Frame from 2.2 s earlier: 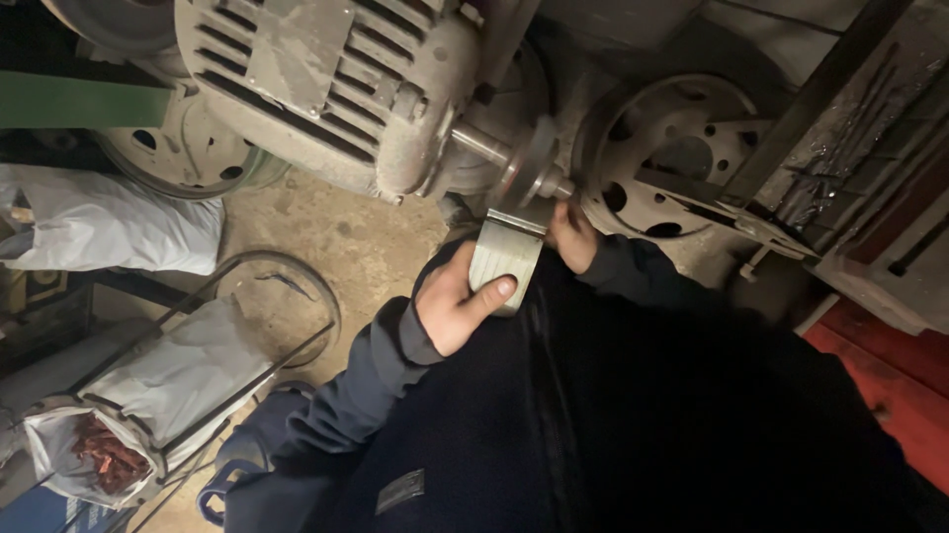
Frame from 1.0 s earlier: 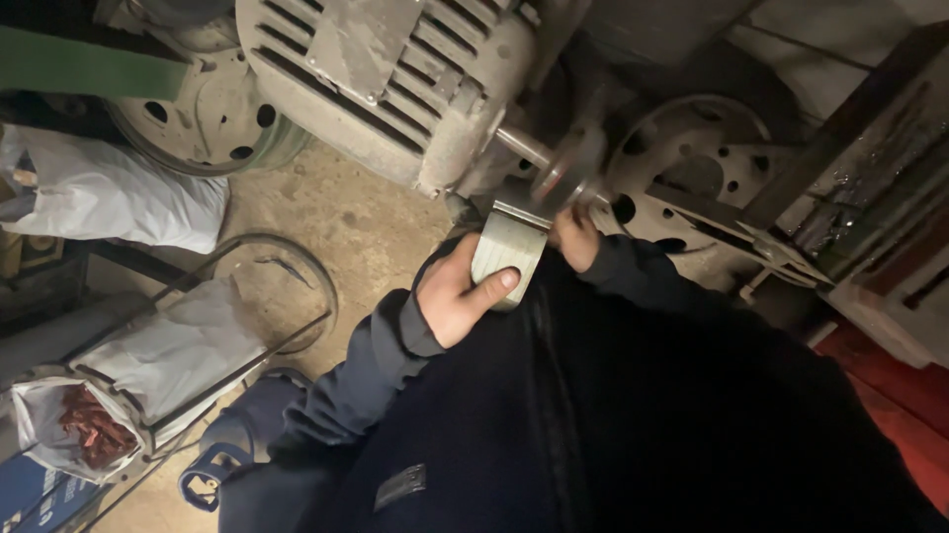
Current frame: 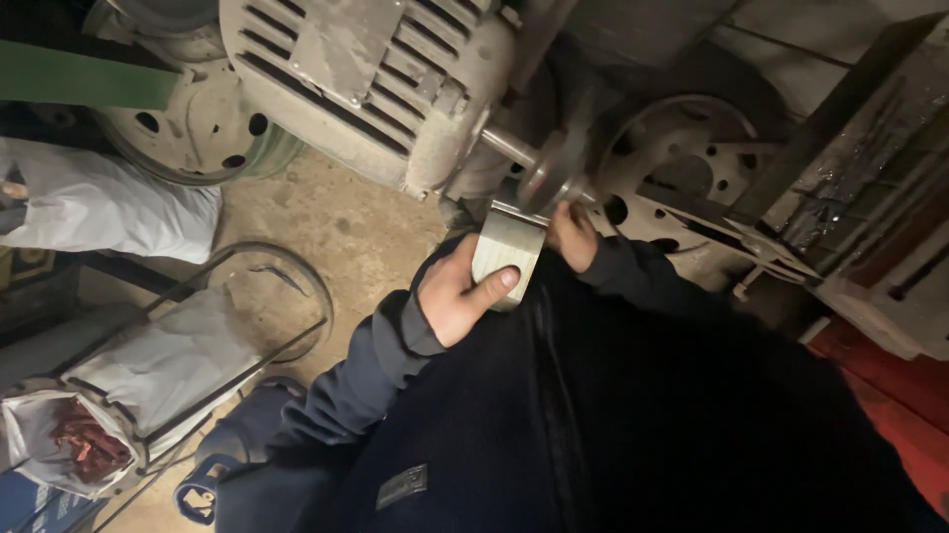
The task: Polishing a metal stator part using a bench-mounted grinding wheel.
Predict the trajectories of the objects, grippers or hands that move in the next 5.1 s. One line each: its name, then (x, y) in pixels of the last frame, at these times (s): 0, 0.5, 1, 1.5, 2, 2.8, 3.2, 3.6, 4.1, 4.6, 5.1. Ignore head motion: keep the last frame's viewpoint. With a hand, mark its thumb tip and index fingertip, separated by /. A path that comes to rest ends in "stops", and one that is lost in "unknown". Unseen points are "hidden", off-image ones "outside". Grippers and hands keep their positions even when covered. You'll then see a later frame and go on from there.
ring-shaped steel stator core: (510, 249) (500, 240) (502, 238) (524, 247) (515, 240) (498, 255) (504, 288) (507, 275) (510, 260) (506, 253) (509, 247)
left hand: (514, 273)/(502, 248) (501, 267)/(492, 243) (506, 263)/(497, 240) (527, 269)/(514, 242) (515, 256)/(508, 232) (482, 258)/(495, 249) (487, 295)/(492, 286) (486, 315)/(487, 247) (490, 286)/(496, 231) (490, 262)/(500, 220) (494, 237)/(507, 205)
right hand: (563, 203)/(543, 214) (546, 199)/(535, 214) (547, 196)/(534, 215) (575, 200)/(550, 194) (562, 200)/(539, 204) (556, 241)/(543, 205) (549, 327)/(531, 254) (547, 317)/(545, 238) (540, 293)/(553, 233) (539, 275)/(553, 224) (545, 250)/(551, 207)

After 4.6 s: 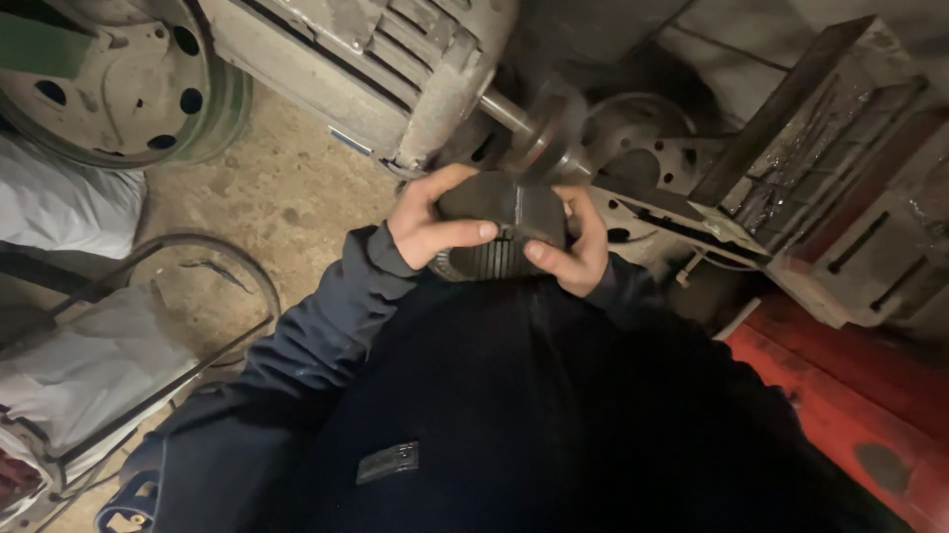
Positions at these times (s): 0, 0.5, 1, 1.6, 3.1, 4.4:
ring-shaped steel stator core: (498, 225) (500, 220) (500, 217) (500, 218) (506, 215) (511, 320)
left hand: (488, 232)/(495, 190) (490, 207)/(499, 175) (488, 191)/(496, 170) (491, 198)/(498, 172) (496, 221)/(497, 180) (504, 364)/(494, 288)
right hand: (530, 248)/(541, 198) (536, 223)/(539, 181) (537, 210)/(538, 170) (539, 213)/(538, 174) (536, 239)/(542, 184) (525, 365)/(544, 275)

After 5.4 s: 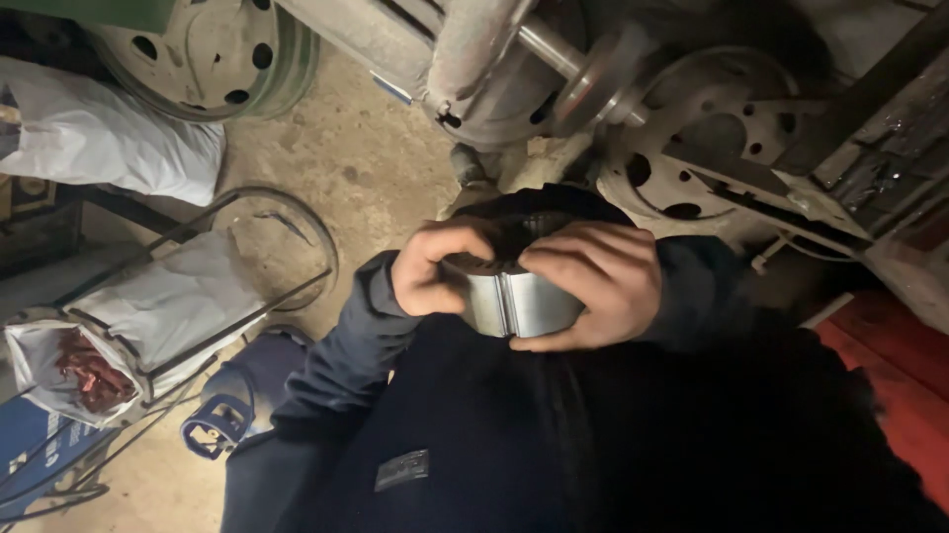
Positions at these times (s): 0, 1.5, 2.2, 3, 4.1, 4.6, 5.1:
ring-shaped steel stator core: (513, 286) (519, 289) (516, 273) (517, 256) (510, 215) (543, 202) (566, 201)
left hand: (460, 306)/(486, 261) (475, 288)/(495, 277) (486, 254)/(497, 256) (503, 231)/(509, 243) (484, 261)/(489, 239) (538, 257)/(539, 213) (563, 258)/(557, 210)
right hand: (515, 335)/(530, 255) (514, 346)/(519, 267) (519, 323)/(522, 242) (512, 297)/(514, 222) (563, 221)/(540, 141) (596, 188)/(571, 134) (621, 182)/(591, 128)

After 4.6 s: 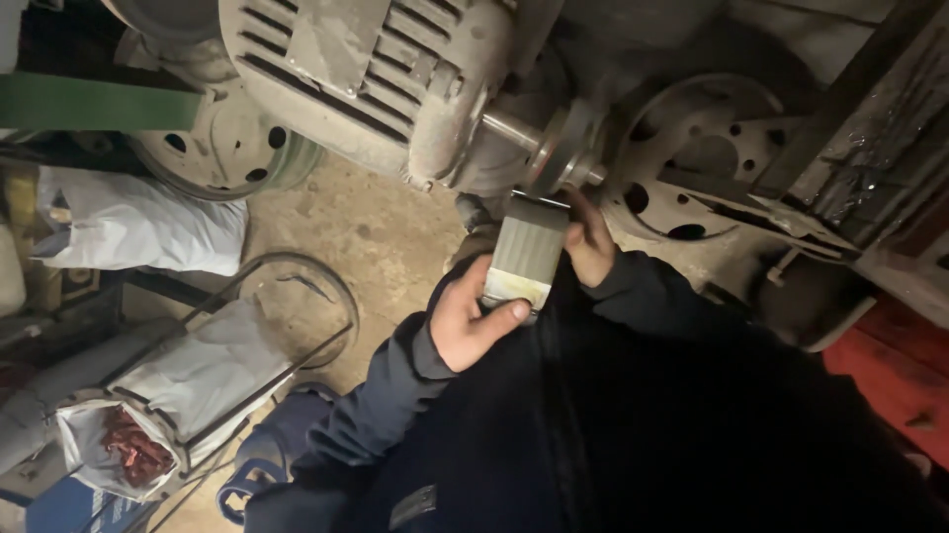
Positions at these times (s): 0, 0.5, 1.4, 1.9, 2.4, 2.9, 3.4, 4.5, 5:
ring-shaped steel stator core: (526, 253) (547, 251) (511, 241) (506, 239) (534, 241) (545, 243) (525, 239) (524, 234) (543, 239)
left hand: (524, 306)/(522, 265) (546, 305)/(537, 261) (511, 291)/(504, 250) (504, 286)/(496, 249) (531, 289)/(519, 254) (543, 292)/(529, 260) (524, 285)/(515, 252) (522, 274)/(510, 247) (542, 283)/(529, 252)
right hand: (574, 235)/(550, 185) (596, 228)/(567, 179) (557, 214)/(543, 182) (552, 209)/(537, 186) (580, 214)/(578, 183) (588, 219)/(589, 180) (568, 215)/(554, 172) (566, 207)/(556, 179) (585, 214)/(590, 181)

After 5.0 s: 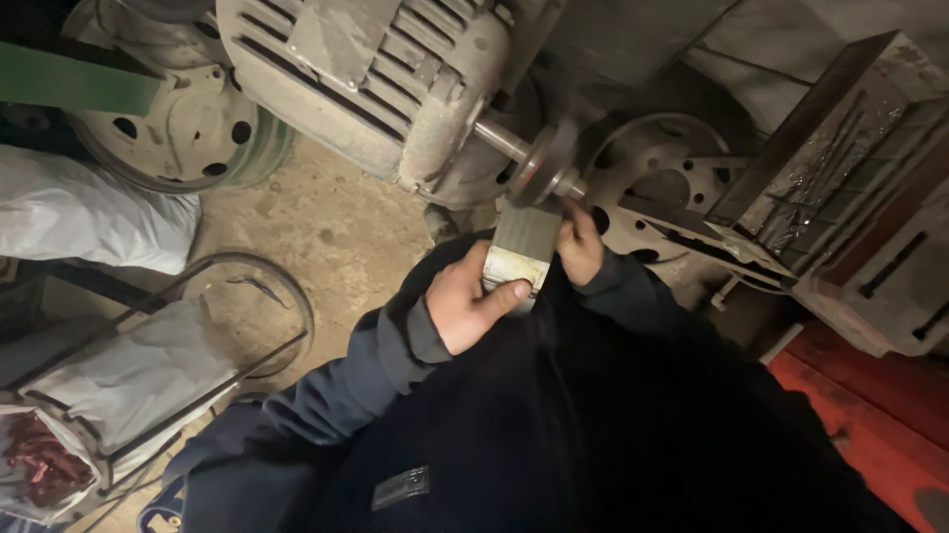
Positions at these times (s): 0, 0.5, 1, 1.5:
ring-shaped steel stator core: (522, 247) (528, 249) (509, 240) (504, 237)
left hand: (526, 286)/(512, 256) (535, 281)/(520, 255) (513, 271)/(503, 248) (503, 266)/(497, 238)
right hand: (560, 228)/(565, 197) (566, 224)/(567, 197) (550, 209)/(543, 197) (541, 208)/(538, 199)

